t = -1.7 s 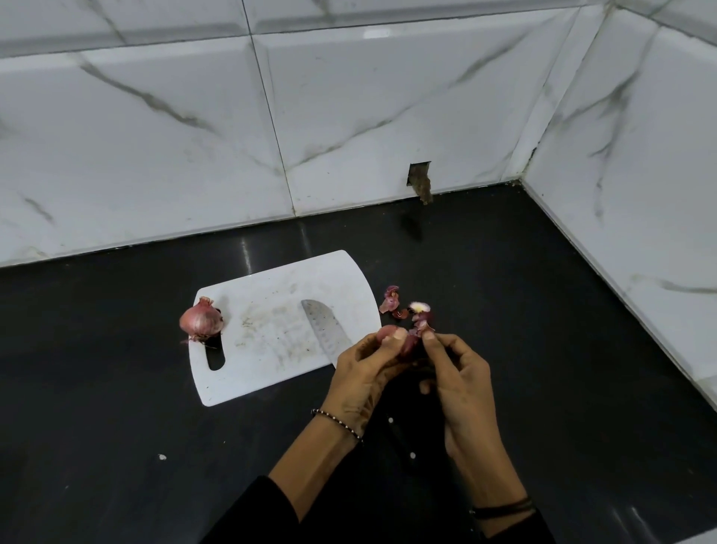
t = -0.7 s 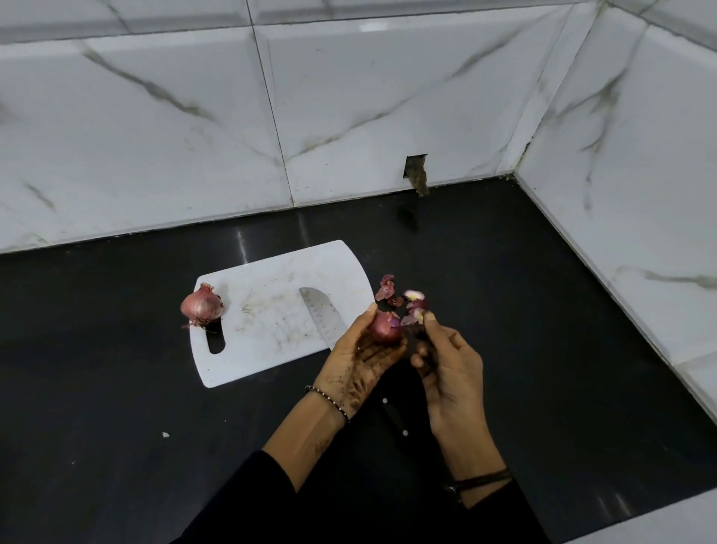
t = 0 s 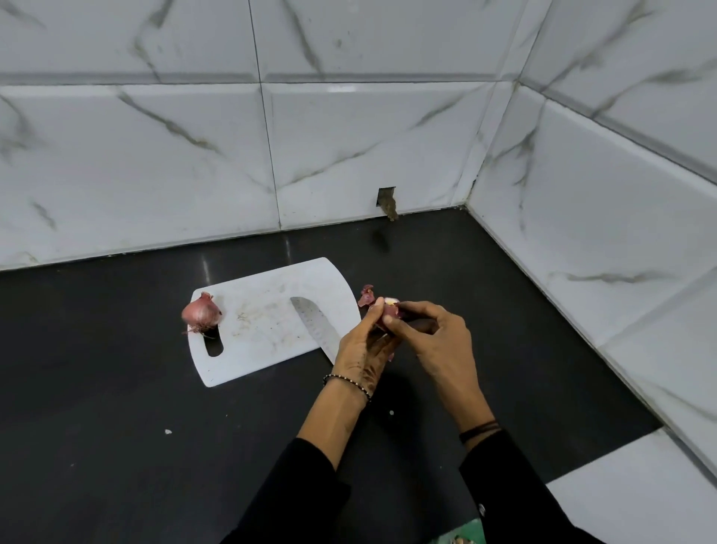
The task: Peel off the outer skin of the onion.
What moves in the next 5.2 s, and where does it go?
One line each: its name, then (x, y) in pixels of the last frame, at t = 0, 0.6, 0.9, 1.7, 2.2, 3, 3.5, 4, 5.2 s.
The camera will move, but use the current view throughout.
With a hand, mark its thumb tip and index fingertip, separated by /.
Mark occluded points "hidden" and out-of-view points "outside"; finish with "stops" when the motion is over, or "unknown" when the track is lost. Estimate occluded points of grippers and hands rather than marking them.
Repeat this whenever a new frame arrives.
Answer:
small red onion: (387, 314) (385, 321) (401, 317) (395, 304) (399, 305) (389, 296) (387, 296) (388, 302) (377, 301)
left hand: (388, 300)/(402, 304) (388, 313)/(393, 312) (407, 308)/(406, 311) (422, 292)/(404, 299) (415, 296)/(405, 301) (403, 293)/(387, 284) (399, 300)/(389, 287) (401, 306)/(385, 287) (380, 292)/(383, 302)
right hand: (386, 316)/(395, 301) (394, 326)/(399, 315) (410, 309)/(406, 310) (416, 302)/(421, 300) (421, 300)/(422, 294) (413, 300)/(405, 296) (407, 303)/(402, 297) (419, 291)/(408, 288) (400, 288)/(395, 287)

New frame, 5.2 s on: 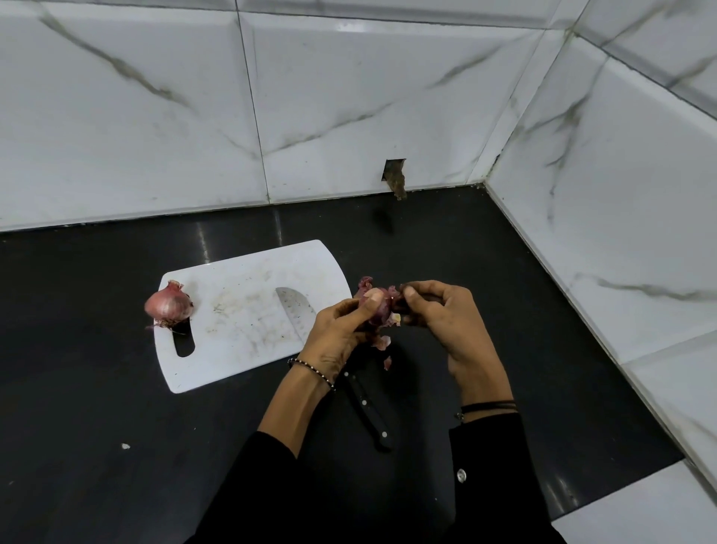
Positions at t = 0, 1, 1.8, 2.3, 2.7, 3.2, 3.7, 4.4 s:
small red onion: (375, 305) (361, 302) (364, 303) (355, 306) (355, 306) (358, 310) (355, 308) (368, 316)
left hand: (380, 296)/(382, 304) (346, 287)/(376, 300) (361, 284)/(375, 288) (346, 275)/(378, 294) (352, 275)/(373, 306) (355, 275)/(375, 320) (341, 278)/(365, 303) (369, 288)/(386, 313)
right hand: (404, 291)/(399, 289) (401, 304)/(393, 292) (400, 277)/(396, 276) (357, 316)/(361, 286) (355, 318)/(367, 291) (354, 325)/(369, 319) (372, 303)/(381, 303) (385, 314)/(394, 302)

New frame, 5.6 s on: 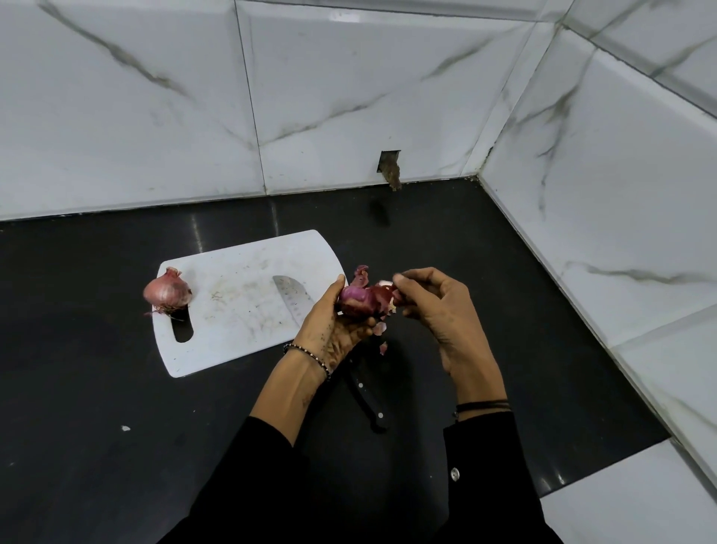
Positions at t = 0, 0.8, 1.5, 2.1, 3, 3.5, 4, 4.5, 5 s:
small red onion: (357, 301) (358, 298) (358, 298) (366, 301) (363, 296) (370, 300) (363, 300) (364, 308) (367, 323)
left hand: (346, 278)/(367, 296) (342, 272)/(365, 294) (356, 272)/(372, 298) (367, 279)/(369, 298) (353, 268)/(368, 288) (365, 270)/(379, 296) (357, 274)/(370, 302) (363, 276)/(374, 319) (372, 288)/(368, 331)
right hand: (396, 279)/(397, 277) (365, 306)/(371, 287) (373, 297)/(373, 285) (384, 296)/(388, 286) (377, 286)/(388, 267) (353, 320)/(373, 292) (350, 317)/(371, 296) (349, 321)/(373, 313) (358, 343)/(370, 313)

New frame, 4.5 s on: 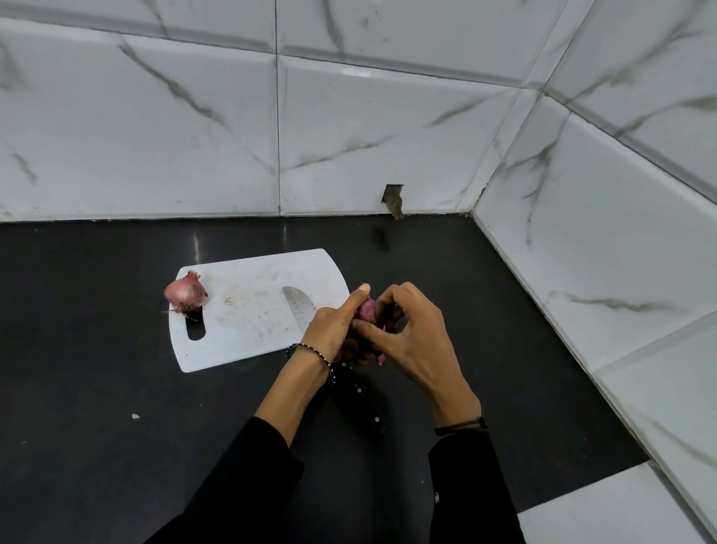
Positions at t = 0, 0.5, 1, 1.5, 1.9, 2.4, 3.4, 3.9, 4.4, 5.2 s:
small red onion: (369, 313) (370, 327) (365, 329) (370, 330) (368, 335) (357, 337) (381, 323) (371, 326) (388, 319) (400, 316)
left hand: (369, 285)/(376, 326) (376, 295)/(370, 337) (369, 298)/(367, 341) (362, 305)/(364, 345) (371, 304)/(380, 336) (357, 316)/(362, 337) (382, 327)/(387, 319) (369, 306)/(373, 324) (385, 297)/(385, 317) (394, 305)/(400, 310)
right hand: (355, 322)/(377, 316) (361, 344)/(374, 316) (375, 333)/(377, 314) (390, 352)/(387, 348) (406, 340)/(406, 333) (418, 318)/(415, 309) (401, 332)/(400, 311) (408, 320)/(408, 313) (404, 317)/(404, 308) (420, 315)/(415, 304)

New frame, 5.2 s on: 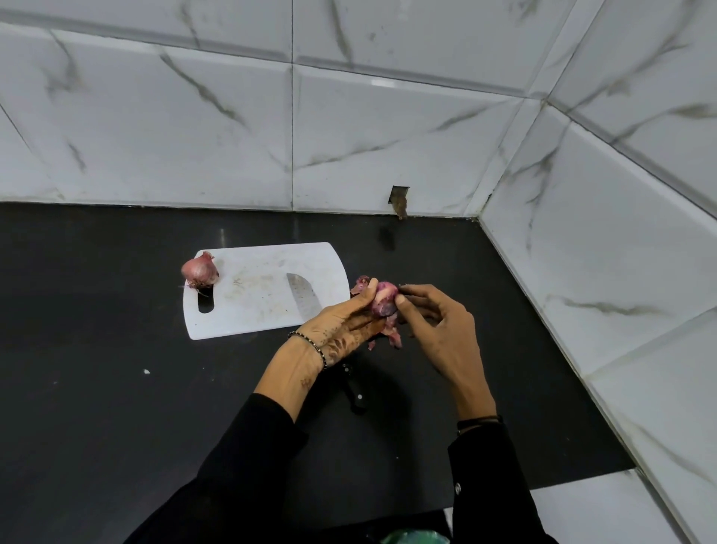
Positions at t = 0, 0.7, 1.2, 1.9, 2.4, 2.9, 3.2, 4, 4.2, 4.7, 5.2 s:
small red onion: (384, 299) (386, 299) (382, 286) (379, 294) (374, 291) (370, 293) stops
left hand: (379, 289)/(386, 296) (402, 322)/(388, 284) (395, 306)/(384, 279) (388, 316)/(381, 282) (380, 316)/(371, 281) (382, 314)/(373, 285) (382, 309)/(379, 290) (357, 277)/(379, 287) (355, 277)/(376, 290) (365, 270)/(375, 286) (363, 275)/(373, 288)
right hand: (402, 298)/(399, 289) (410, 297)/(405, 283) (401, 296)/(402, 283) (383, 305)/(393, 295) (376, 300)/(392, 294) (389, 301)/(388, 290) (388, 301)/(389, 292) (398, 290)/(399, 281) (394, 288)/(398, 276) (371, 295)/(377, 278) (364, 299)/(377, 284)

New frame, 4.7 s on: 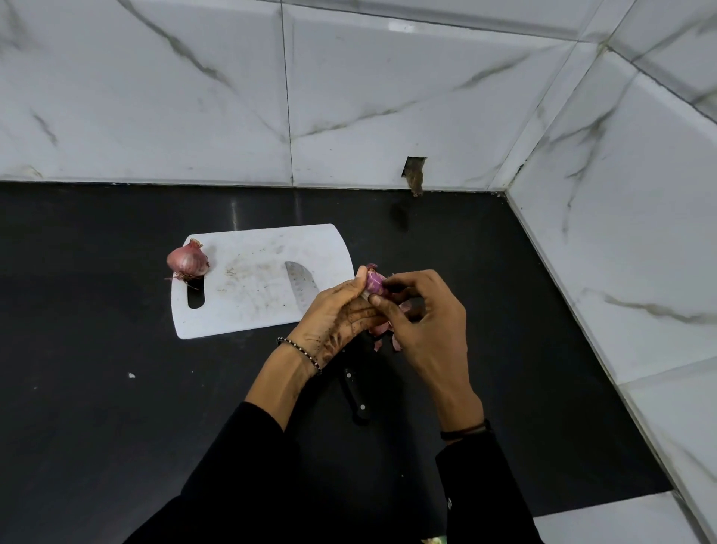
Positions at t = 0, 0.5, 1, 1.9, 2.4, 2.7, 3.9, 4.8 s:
left hand: (370, 268)/(382, 282) (367, 274)/(380, 285) (367, 275)/(385, 288) (370, 285)/(379, 294) (384, 285)/(376, 288) (379, 283)/(374, 290) (393, 318)/(375, 280) (372, 295)/(371, 287)
right hand: (376, 299)/(384, 279) (369, 303)/(384, 286) (372, 300)/(395, 288) (384, 296)/(384, 292) (393, 301)/(390, 300) (407, 295)/(399, 298) (391, 307)/(391, 304) (412, 308)/(409, 301)

